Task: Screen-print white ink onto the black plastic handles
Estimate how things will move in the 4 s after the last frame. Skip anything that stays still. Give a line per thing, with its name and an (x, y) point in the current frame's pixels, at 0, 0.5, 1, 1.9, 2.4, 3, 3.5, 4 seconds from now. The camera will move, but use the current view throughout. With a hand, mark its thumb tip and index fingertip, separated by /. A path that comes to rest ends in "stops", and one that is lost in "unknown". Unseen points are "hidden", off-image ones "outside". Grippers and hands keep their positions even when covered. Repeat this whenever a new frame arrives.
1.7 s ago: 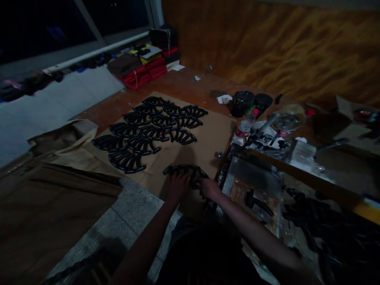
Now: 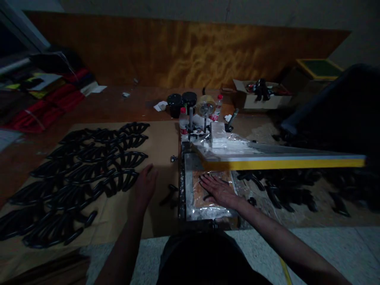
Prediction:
aluminium screen-printing frame with yellow edge: (267, 157) (223, 181) (218, 184) (237, 182) (265, 155) (265, 155) (265, 155) (239, 187)
small squeegee: (218, 133) (218, 133) (215, 179) (216, 130) stops
black plastic handle: (213, 187) hidden hidden hidden (212, 182) (165, 191) (171, 192) (181, 201)
black plastic handle: hidden hidden hidden hidden hidden (247, 164) (215, 183) hidden
left hand: (155, 169)/(152, 164) (194, 183)/(194, 180) (196, 192)/(191, 182) (189, 176)/(195, 175) (209, 183)/(212, 188) (165, 194)/(160, 197) (169, 179)/(168, 180) (193, 178)/(197, 175)
right hand: (206, 199)/(200, 183) (252, 157)/(247, 156) (221, 181)/(217, 180) (240, 140)/(236, 138) (217, 187)/(216, 185) (246, 168)/(240, 166) (218, 184)/(210, 181) (252, 155)/(246, 153)

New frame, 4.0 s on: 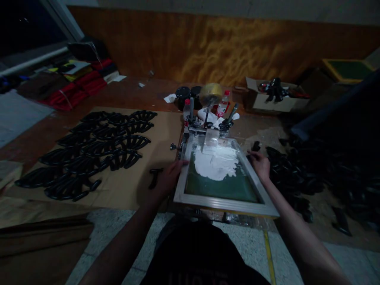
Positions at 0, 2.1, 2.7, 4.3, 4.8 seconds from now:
aluminium screen-printing frame with yellow edge: (220, 173) (242, 143) (242, 143) (212, 176) (245, 144)
small squeegee: (211, 139) (211, 139) (211, 139) (206, 154) (213, 122)
black plastic handle: hidden (237, 171) (205, 173) hidden (205, 173)
left hand: (181, 161)/(187, 160) (153, 183)/(154, 178) (168, 147)/(168, 153) (186, 176)/(183, 167) (182, 138)/(186, 137)
right hand: (246, 151)/(242, 149) (231, 168)/(233, 170) (211, 178)/(203, 173) (209, 161)/(204, 151) (217, 170)/(221, 170)

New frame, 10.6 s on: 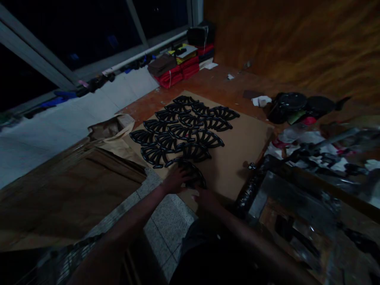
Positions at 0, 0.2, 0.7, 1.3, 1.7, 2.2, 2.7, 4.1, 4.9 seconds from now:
aluminium screen-printing frame with yellow edge: (330, 190) (330, 190) (330, 190) hidden outside (296, 240) (297, 241) (320, 203) outside
small squeegee: outside outside outside outside outside (324, 229) (314, 265) (373, 187) (373, 187)
black plastic handle: (294, 235) (294, 235) (294, 235) (290, 235) hidden hidden hidden (248, 185) hidden
black plastic handle: hidden hidden hidden hidden hidden hidden hidden (379, 278) (296, 237)
left hand: (185, 188)/(191, 178) (179, 186)/(185, 176) (187, 177)/(186, 166) outside (307, 220)/(304, 218) (262, 223)/(256, 207) (266, 226)/(260, 211) (247, 193)/(236, 187) (352, 202)/(337, 204)
right hand: (193, 198)/(195, 187) (184, 196)/(185, 187) (209, 196)/(204, 190) (273, 240)/(272, 220) (344, 272)/(327, 257) (321, 235)/(311, 225) (311, 262)/(299, 250) (377, 282)/(364, 264) (300, 247)/(293, 234)

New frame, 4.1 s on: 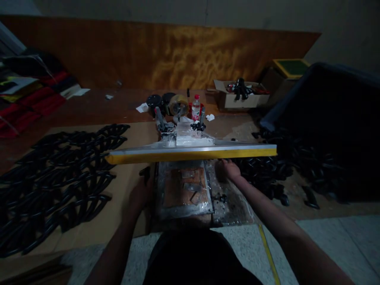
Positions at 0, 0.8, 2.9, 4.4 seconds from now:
aluminium screen-printing frame with yellow edge: (193, 151) (208, 155) (204, 154) (191, 182)
small squeegee: (185, 129) (185, 129) (185, 129) (185, 157)
black plastic handle: (145, 174) hidden (140, 189) (140, 189)
black plastic handle: (221, 167) (185, 181) (167, 194) (129, 193)
left hand: (149, 180)/(146, 182) (137, 147)/(155, 150) (184, 191)/(189, 191) (164, 189)/(162, 178)
right hand: (222, 169)/(219, 166) (191, 185)/(186, 180) (183, 190)/(184, 190) (190, 160)/(189, 150)

